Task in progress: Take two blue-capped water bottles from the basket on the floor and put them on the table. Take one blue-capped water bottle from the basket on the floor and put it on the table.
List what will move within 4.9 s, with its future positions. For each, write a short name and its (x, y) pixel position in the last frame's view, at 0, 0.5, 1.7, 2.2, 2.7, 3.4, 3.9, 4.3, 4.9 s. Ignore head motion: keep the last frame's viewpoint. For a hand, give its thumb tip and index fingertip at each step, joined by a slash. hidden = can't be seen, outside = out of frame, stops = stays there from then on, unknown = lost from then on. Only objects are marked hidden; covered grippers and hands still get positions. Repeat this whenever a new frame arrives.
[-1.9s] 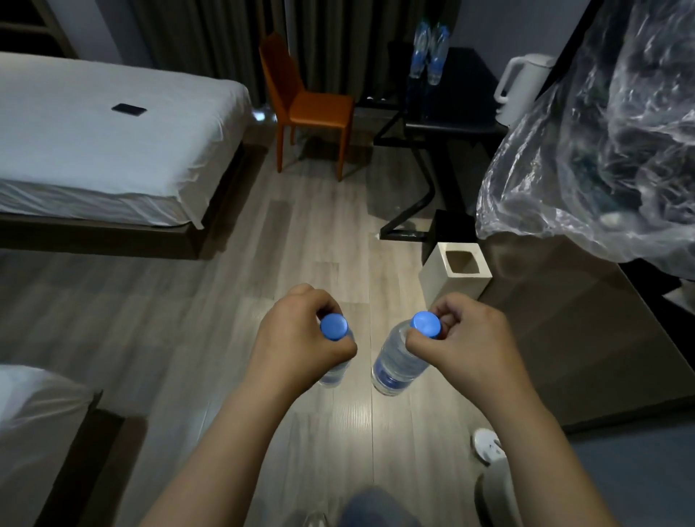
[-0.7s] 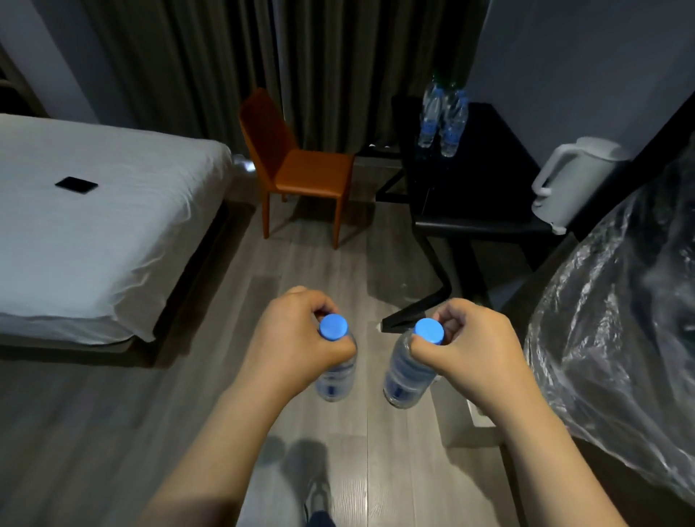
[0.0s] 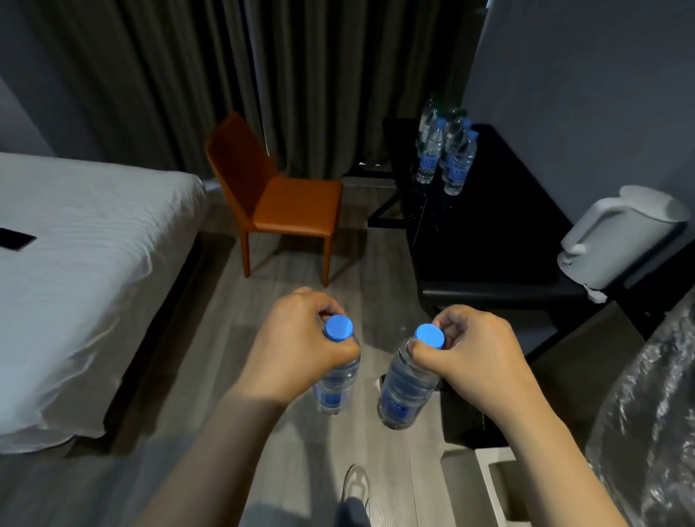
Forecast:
blue-capped water bottle: (337, 373) (361, 248) (396, 144) (422, 148) (433, 153) stops
blue-capped water bottle: (408, 380) (408, 250) (425, 161) (450, 157) (454, 160) (458, 168) stops
left hand: (353, 347)/(345, 330) (364, 220)/(360, 208) (404, 128)/(404, 118) (430, 128)/(432, 123) (439, 138)/(442, 133) (441, 140)/(444, 136) (448, 130)/(455, 125) (441, 158)/(454, 159) (439, 212)/(454, 217)
right hand: (412, 350)/(430, 341) (410, 223)/(422, 216) (428, 137)/(437, 137) (454, 136)/(462, 133) (458, 141)/(467, 140) (462, 150)/(471, 150) (461, 164)/(477, 165) (451, 182)/(467, 186) (437, 236)/(455, 248)

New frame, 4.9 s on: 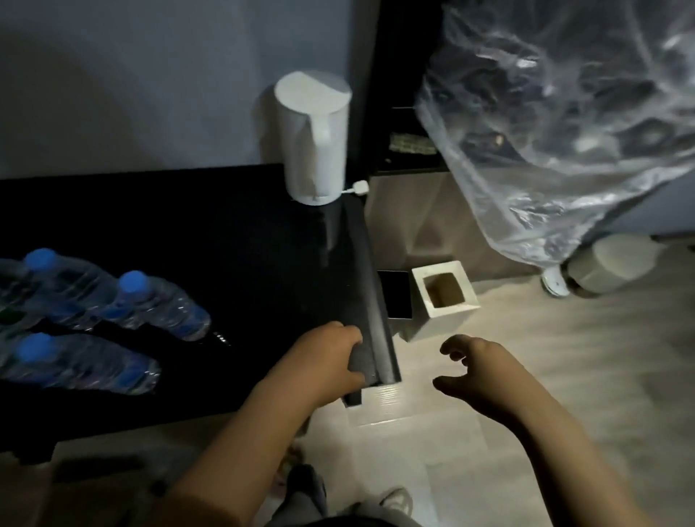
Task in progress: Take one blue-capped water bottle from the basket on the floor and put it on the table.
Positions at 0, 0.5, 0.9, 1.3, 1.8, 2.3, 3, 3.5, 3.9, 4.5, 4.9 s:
left hand: (368, 371)/(366, 342) (617, 440)/(614, 398) outside outside outside outside outside outside outside outside outside
right hand: (434, 379)/(438, 349) (694, 483)/(688, 449) outside outside outside outside outside outside outside outside outside

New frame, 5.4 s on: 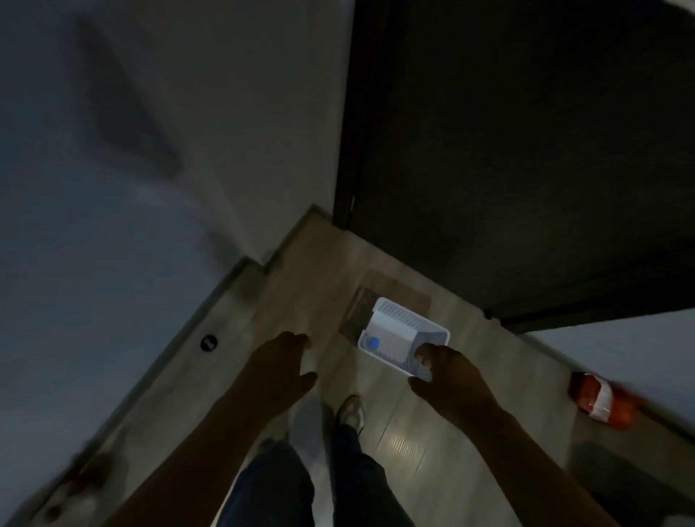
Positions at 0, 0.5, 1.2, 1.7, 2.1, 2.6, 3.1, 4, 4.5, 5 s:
blue-capped water bottle: (371, 342) (371, 342) (369, 342) (371, 341) (371, 337) (346, 335) (288, 332) outside hidden hidden
left hand: (320, 366)/(313, 330) (323, 330)/(318, 310) (325, 341)/(323, 330) (322, 340)/(321, 330) (315, 340)/(311, 326) (282, 364)/(273, 342) (230, 378)/(207, 362) outside unknown
right hand: (408, 379)/(414, 350) (386, 336)/(393, 322) (369, 344)/(375, 334) (371, 344)/(379, 337) (371, 342)/(379, 331) (344, 340)/(354, 321) (287, 340)/(288, 315) outside unknown

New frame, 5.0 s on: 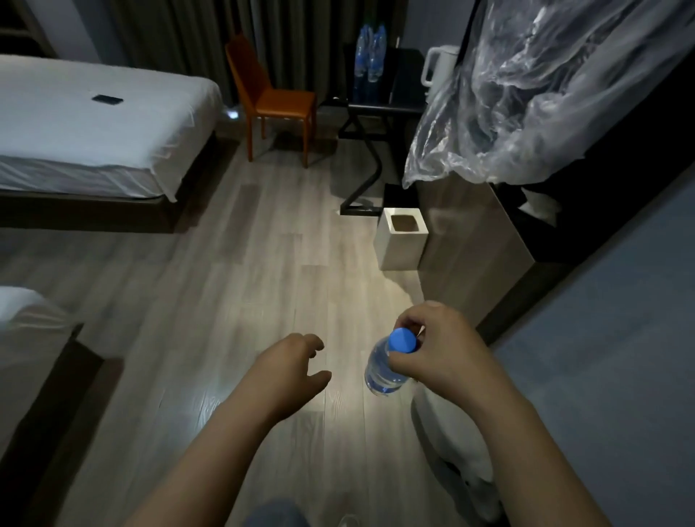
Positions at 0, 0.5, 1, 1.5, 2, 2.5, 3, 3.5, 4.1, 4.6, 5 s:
blue-capped water bottle: (388, 364) (342, 222) (292, 139) (304, 95) (304, 66) (294, 36) (320, 23) (331, 27) (337, 26) (354, 36) (356, 39)
left hand: (332, 367)/(325, 337) (302, 240)/(298, 226) (268, 164)/(267, 157) (282, 112)/(280, 108) (286, 81)/(285, 79) (282, 53)/(283, 52) (304, 42)/(304, 41) (317, 37)/(319, 38) (328, 36)/(331, 38) (341, 40)/(343, 43) (343, 41)/(344, 44)
right hand: (390, 355)/(394, 339) (347, 222)/(348, 212) (303, 142)/(305, 136) (309, 99)/(310, 94) (308, 70)/(311, 68) (302, 42)/(305, 39) (324, 30)/(325, 25) (334, 33)/(337, 29) (342, 32)/(344, 30) (356, 42)/(359, 40) (358, 46)/(361, 43)

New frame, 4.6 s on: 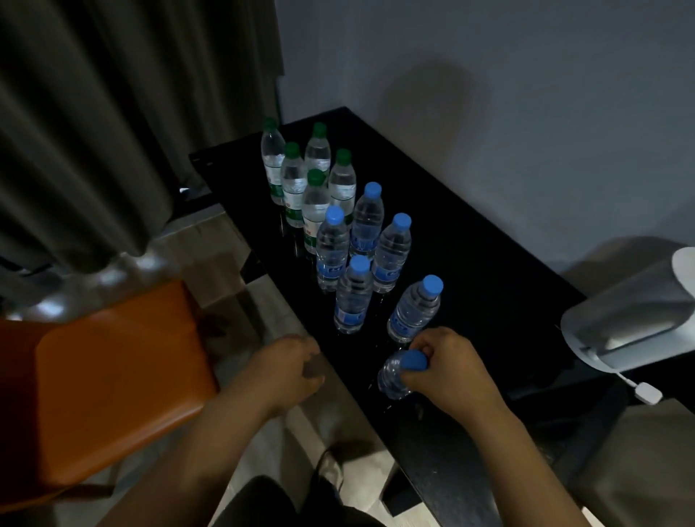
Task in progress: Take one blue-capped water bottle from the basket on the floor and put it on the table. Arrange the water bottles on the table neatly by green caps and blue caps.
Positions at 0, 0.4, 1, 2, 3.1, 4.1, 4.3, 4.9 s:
blue-capped water bottle: (400, 374) (386, 347) (376, 339) (335, 286) hidden hidden hidden hidden
green-capped water bottle: (274, 161) (274, 161) (274, 161) (274, 161) (277, 158) (284, 168) (286, 162) (305, 123)
green-capped water bottle: (318, 152) (318, 152) (318, 152) (318, 152) (318, 152) (311, 150) (311, 148) (317, 111)
left hand: (325, 370)/(321, 349) (316, 346)/(314, 332) (302, 330)/(305, 314) (258, 191)/(268, 174) (265, 116)/(270, 111) (281, 128)/(277, 125) (282, 120)/(273, 118) (305, 82)/(299, 77)
right hand: (404, 376)/(411, 359) (394, 355)/(398, 341) (393, 342)/(397, 311) (327, 186)/(330, 184) (316, 121)/(325, 116) (314, 140)/(320, 128) (313, 136)/(320, 130) (321, 93)/(333, 96)

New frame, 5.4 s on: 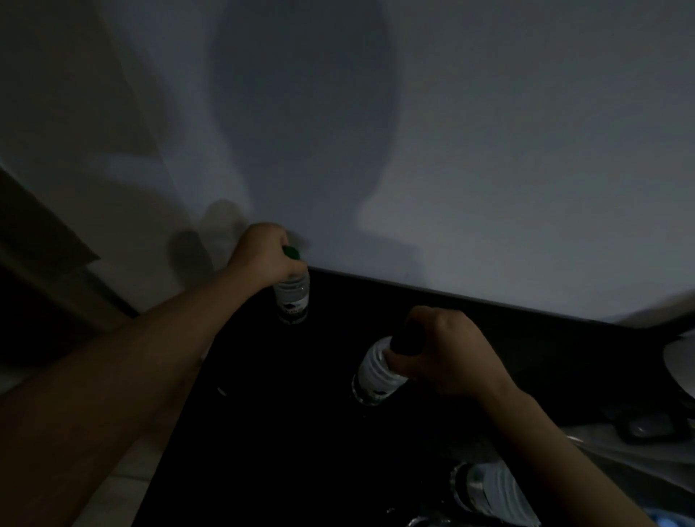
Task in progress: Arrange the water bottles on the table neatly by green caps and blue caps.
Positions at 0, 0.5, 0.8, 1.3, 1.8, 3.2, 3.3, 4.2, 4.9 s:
green-capped water bottle: (292, 288) (299, 248) (301, 244) (296, 243) stops
green-capped water bottle: (382, 369) (370, 340) (372, 335) (366, 314) (349, 265) (327, 256) stops
left hand: (302, 268)/(282, 262) (312, 231)/(292, 224) (316, 230)/(297, 220) (305, 227)/(288, 222) (304, 225)/(287, 220) stops
right hand: (386, 350)/(407, 342) (372, 327)/(392, 316) (374, 317)/(393, 308) (367, 290)/(384, 283) (351, 238)/(372, 236) (330, 231)/(348, 225) (330, 232)/(349, 226) (332, 233)/(338, 226) (342, 241)/(355, 225)

